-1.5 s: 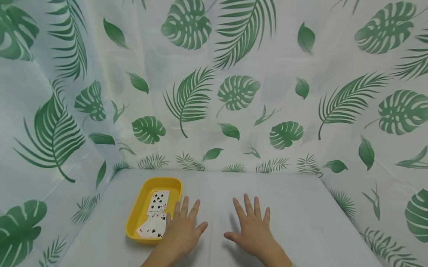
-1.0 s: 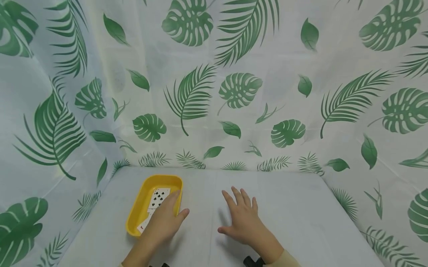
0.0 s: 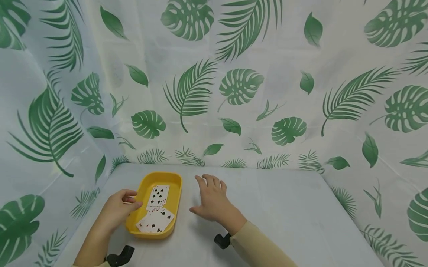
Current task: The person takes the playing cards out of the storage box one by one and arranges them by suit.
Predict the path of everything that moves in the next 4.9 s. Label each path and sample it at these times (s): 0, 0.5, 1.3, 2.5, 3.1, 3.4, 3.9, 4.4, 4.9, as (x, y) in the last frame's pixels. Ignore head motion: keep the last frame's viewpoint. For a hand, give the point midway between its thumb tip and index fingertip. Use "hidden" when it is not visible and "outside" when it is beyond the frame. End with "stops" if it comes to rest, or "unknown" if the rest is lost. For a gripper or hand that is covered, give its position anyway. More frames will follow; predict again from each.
eight of spades playing card: (158, 197) (158, 197) (158, 197) (153, 196) (153, 196) (154, 192) (159, 190) (170, 186) (185, 188)
left hand: (147, 197) (137, 205) (141, 208) stops
right hand: (200, 192) (186, 189) (166, 193) (162, 196) (161, 194) (160, 192) (165, 187) (176, 185) (191, 187)

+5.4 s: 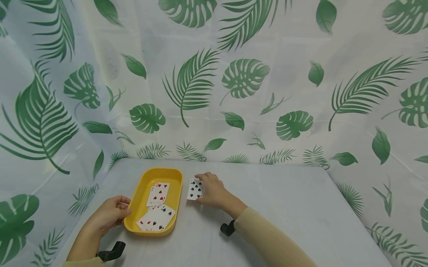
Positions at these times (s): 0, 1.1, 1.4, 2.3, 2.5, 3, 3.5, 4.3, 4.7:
right hand: (202, 188) (203, 189) (198, 184) (169, 186) (164, 187) (160, 188) (164, 190) (162, 188) (162, 184)

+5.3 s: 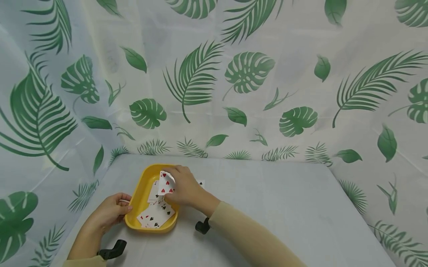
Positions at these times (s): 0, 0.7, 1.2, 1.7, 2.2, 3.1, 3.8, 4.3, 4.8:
five of hearts playing card: (167, 183) (190, 186) (206, 190) (213, 191) (214, 191) hidden (215, 190) stops
right hand: (171, 182) (195, 185) (210, 188) (219, 188) (220, 188) (197, 187) (166, 190) (160, 188) (160, 187)

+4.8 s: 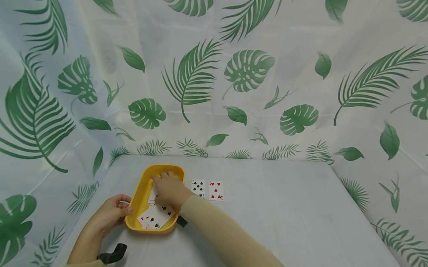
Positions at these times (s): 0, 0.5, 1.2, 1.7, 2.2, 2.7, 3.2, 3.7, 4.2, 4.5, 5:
two of clubs playing card: (154, 193) (154, 192) (154, 184) (167, 180) (189, 184) (215, 187) (230, 191) stops
right hand: (160, 187) (162, 189) (160, 183) (173, 178) (194, 182) (220, 186) (235, 190) (238, 190) (237, 188) (229, 184) (200, 183)

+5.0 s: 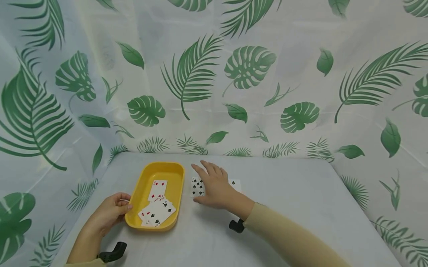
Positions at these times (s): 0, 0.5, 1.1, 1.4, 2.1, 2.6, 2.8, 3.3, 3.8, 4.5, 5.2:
four of diamonds playing card: (158, 190) (158, 190) (158, 190) (158, 190) (154, 185) (152, 181) (151, 180) (148, 187) (149, 187) (150, 189) (156, 183)
right hand: (200, 181) (169, 186) (156, 187) (157, 187) (155, 189) (156, 193) (156, 191) (158, 185) (158, 188) (155, 187) (160, 183)

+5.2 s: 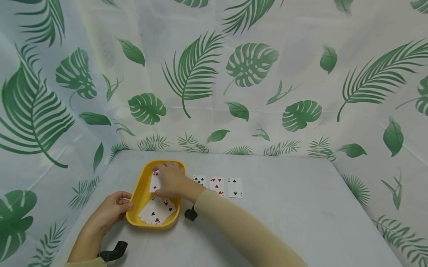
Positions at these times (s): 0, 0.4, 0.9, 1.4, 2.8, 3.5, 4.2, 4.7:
four of diamonds playing card: (156, 182) (175, 181) (211, 186) (241, 193) (255, 189) stops
right hand: (161, 181) (179, 181) (214, 185) (243, 192) (253, 184) (211, 188) (161, 203) (159, 204)

